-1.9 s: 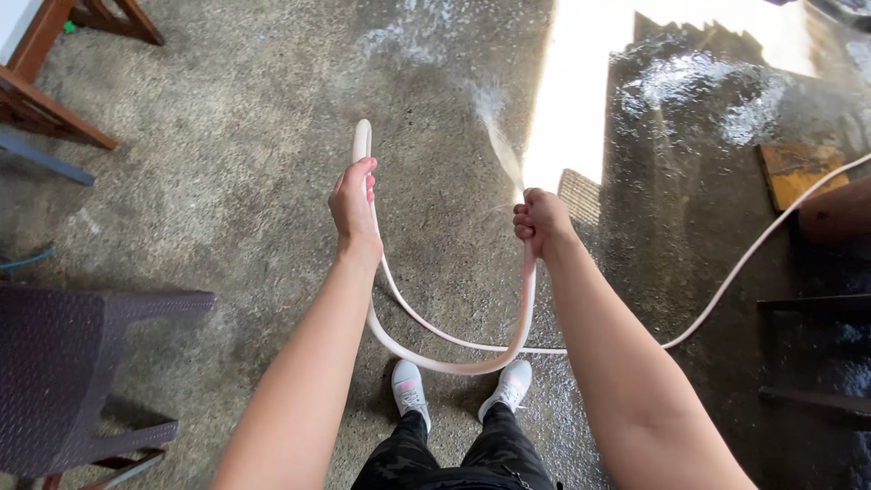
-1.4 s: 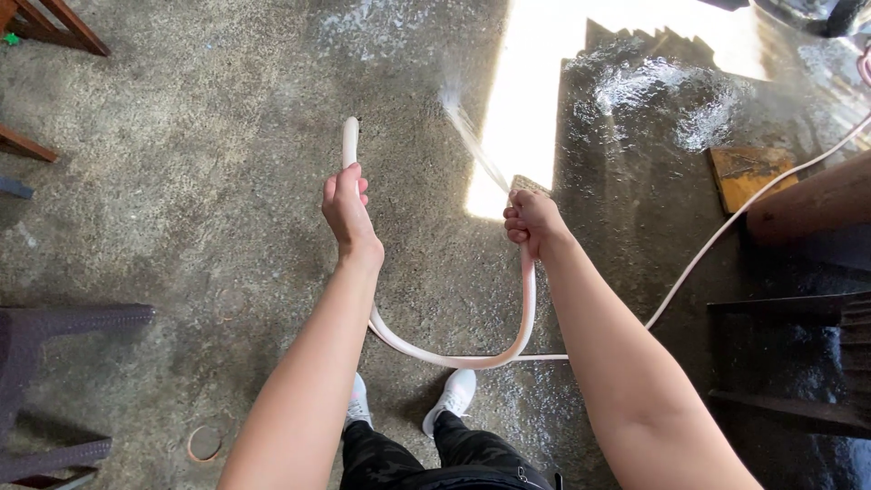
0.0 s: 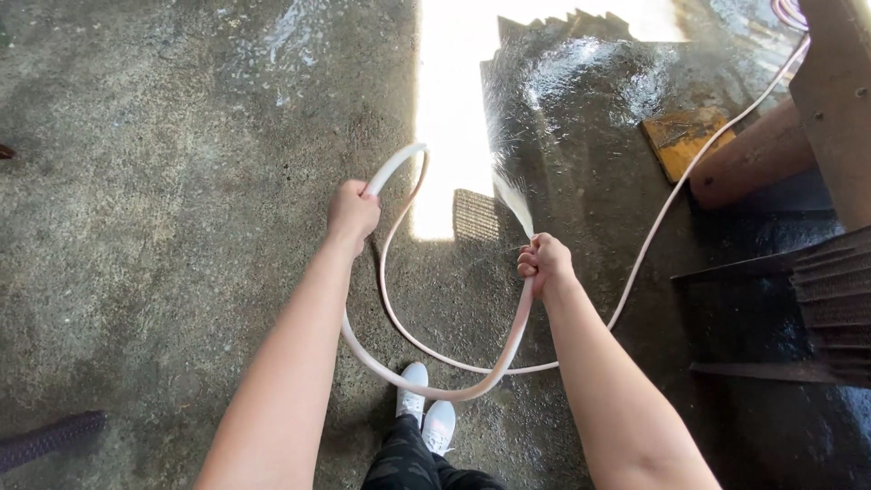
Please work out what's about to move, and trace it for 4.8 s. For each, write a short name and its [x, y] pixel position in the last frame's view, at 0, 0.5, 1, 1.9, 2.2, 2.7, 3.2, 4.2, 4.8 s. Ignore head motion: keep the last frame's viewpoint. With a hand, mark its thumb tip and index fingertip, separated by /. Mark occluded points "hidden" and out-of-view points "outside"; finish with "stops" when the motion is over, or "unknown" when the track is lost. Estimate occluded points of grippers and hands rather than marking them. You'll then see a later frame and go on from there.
pale pink garden hose: [438, 393] [431, 350] [511, 214] [588, 172] [603, 105] [631, 97] [612, 123] [617, 139] [629, 127]
left hand: [375, 198]/[376, 196] [403, 147]/[411, 139] outside outside/[518, 21] outside outside [596, 40]/[589, 47] [612, 64]/[609, 71] [613, 65]/[613, 69]
right hand: [534, 241]/[536, 244] [531, 200]/[529, 203] [596, 130]/[598, 129] [643, 63]/[645, 63] [665, 28]/[667, 25] [679, 16]/[685, 15] [652, 55]/[654, 58] [684, 67]/[686, 65] [693, 56]/[695, 55]

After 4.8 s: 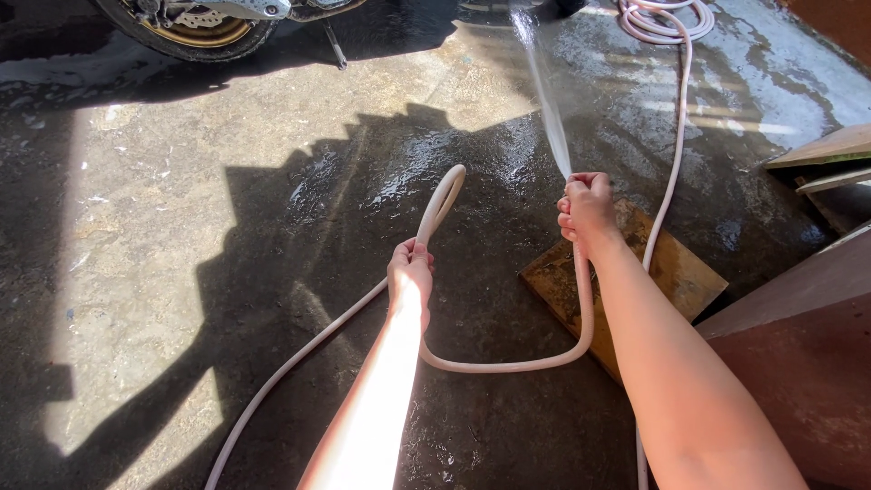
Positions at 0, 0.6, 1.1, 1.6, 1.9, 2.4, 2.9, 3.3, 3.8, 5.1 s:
pale pink garden hose: [504, 367] [464, 388] [422, 413] [382, 443] [390, 418] [447, 422] [464, 426] [462, 459] [475, 457] [524, 469]
left hand: [421, 242]/[429, 242] [348, 271]/[354, 266] [298, 293]/[309, 292] [248, 339]/[251, 327] [276, 307]/[282, 297] [338, 283]/[350, 286] [362, 278]/[374, 281] [363, 289]/[377, 292] [417, 286]/[429, 292] [477, 304]/[486, 313]
right hand: [571, 183]/[574, 178] [507, 187]/[510, 180] [424, 209]/[426, 202] [369, 226]/[372, 224] [418, 207]/[422, 200] [515, 212]/[519, 207] [542, 221]/[545, 216] [545, 258]/[548, 254] [601, 295]/[605, 292] [650, 302]/[657, 299]

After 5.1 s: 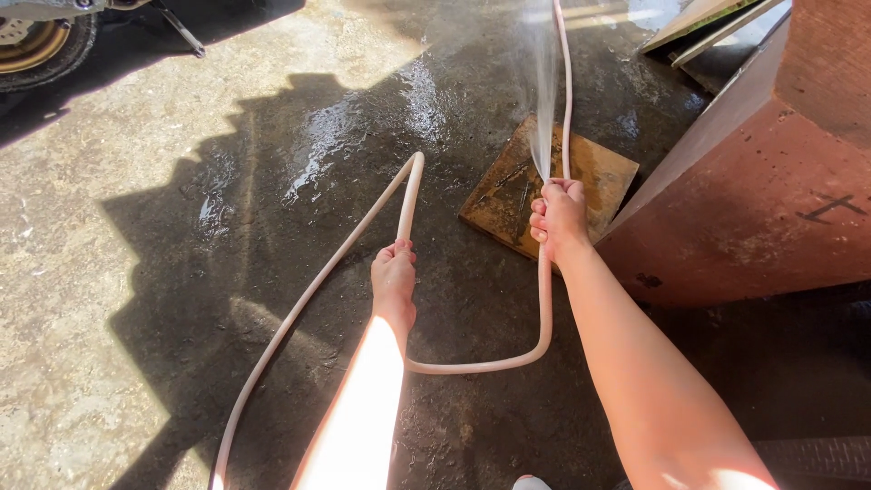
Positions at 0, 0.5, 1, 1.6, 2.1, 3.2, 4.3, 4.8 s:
pale pink garden hose: [483, 366] [488, 366] [463, 409] [452, 374] [387, 395] [330, 441] outside hidden
left hand: [401, 240]/[412, 246] [390, 244]/[404, 248] [389, 254]/[400, 263] [308, 278]/[329, 274] [236, 341]/[239, 342] [98, 457]/[127, 450] unknown
right hand: [546, 187]/[551, 183] [541, 182]/[547, 176] [526, 234]/[530, 229] [455, 194]/[457, 185] [332, 216]/[333, 208] [181, 257]/[183, 250] outside unknown

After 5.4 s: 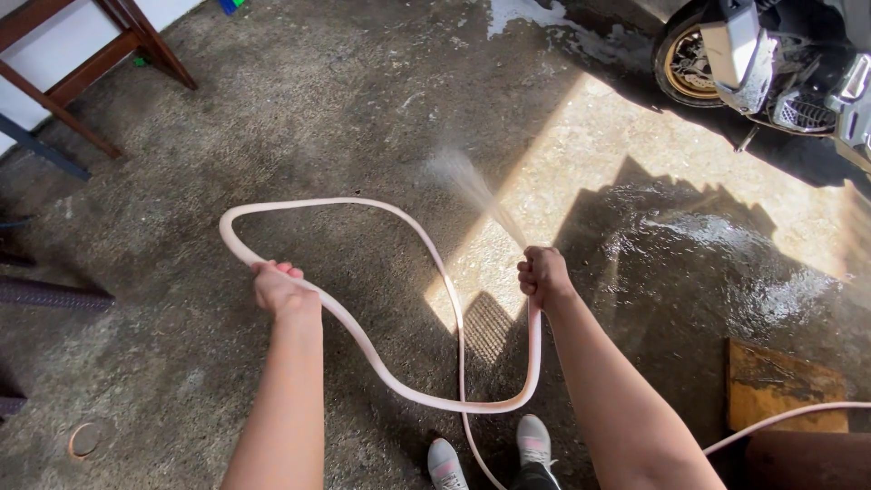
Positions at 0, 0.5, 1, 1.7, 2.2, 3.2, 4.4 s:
pale pink garden hose: [435, 402] [428, 367] [419, 314] [336, 271] [327, 265] [305, 192] [196, 142]
left hand: [252, 267]/[270, 269] [265, 236]/[287, 234] [292, 194]/[310, 192] [255, 151]/[270, 156] [279, 136]/[286, 139] [211, 71]/[214, 78] [99, 63]/[112, 68]
right hand: [527, 252]/[534, 259] [505, 203]/[512, 206] [464, 165]/[471, 167] [413, 132]/[416, 131] [414, 125]/[415, 126] [379, 72]/[382, 73] [251, 50]/[257, 50]

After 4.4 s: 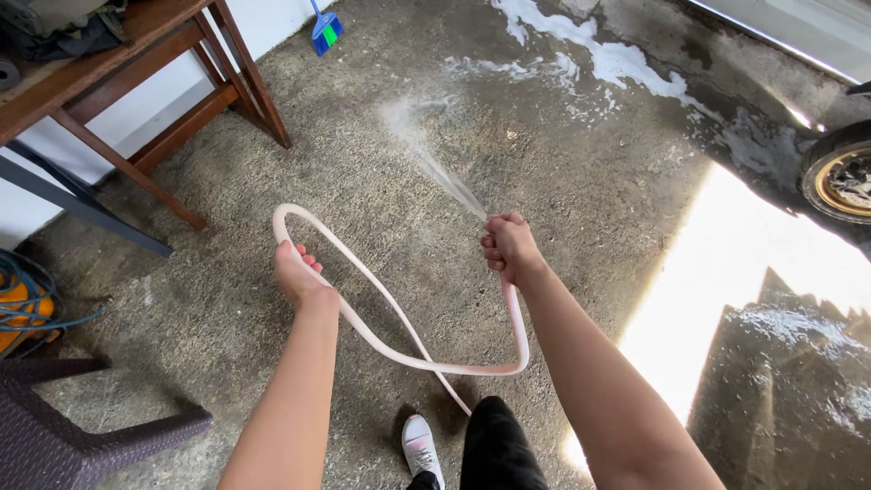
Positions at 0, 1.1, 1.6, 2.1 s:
pale pink garden hose: [429, 365] [454, 248] [369, 244] [341, 230]
left hand: [284, 245]/[297, 247] [301, 175]/[310, 178] [243, 147]/[257, 154] [224, 130]/[239, 137]
right hand: [488, 222]/[493, 219] [423, 119]/[425, 115] [341, 122]/[346, 116] [321, 106]/[327, 104]

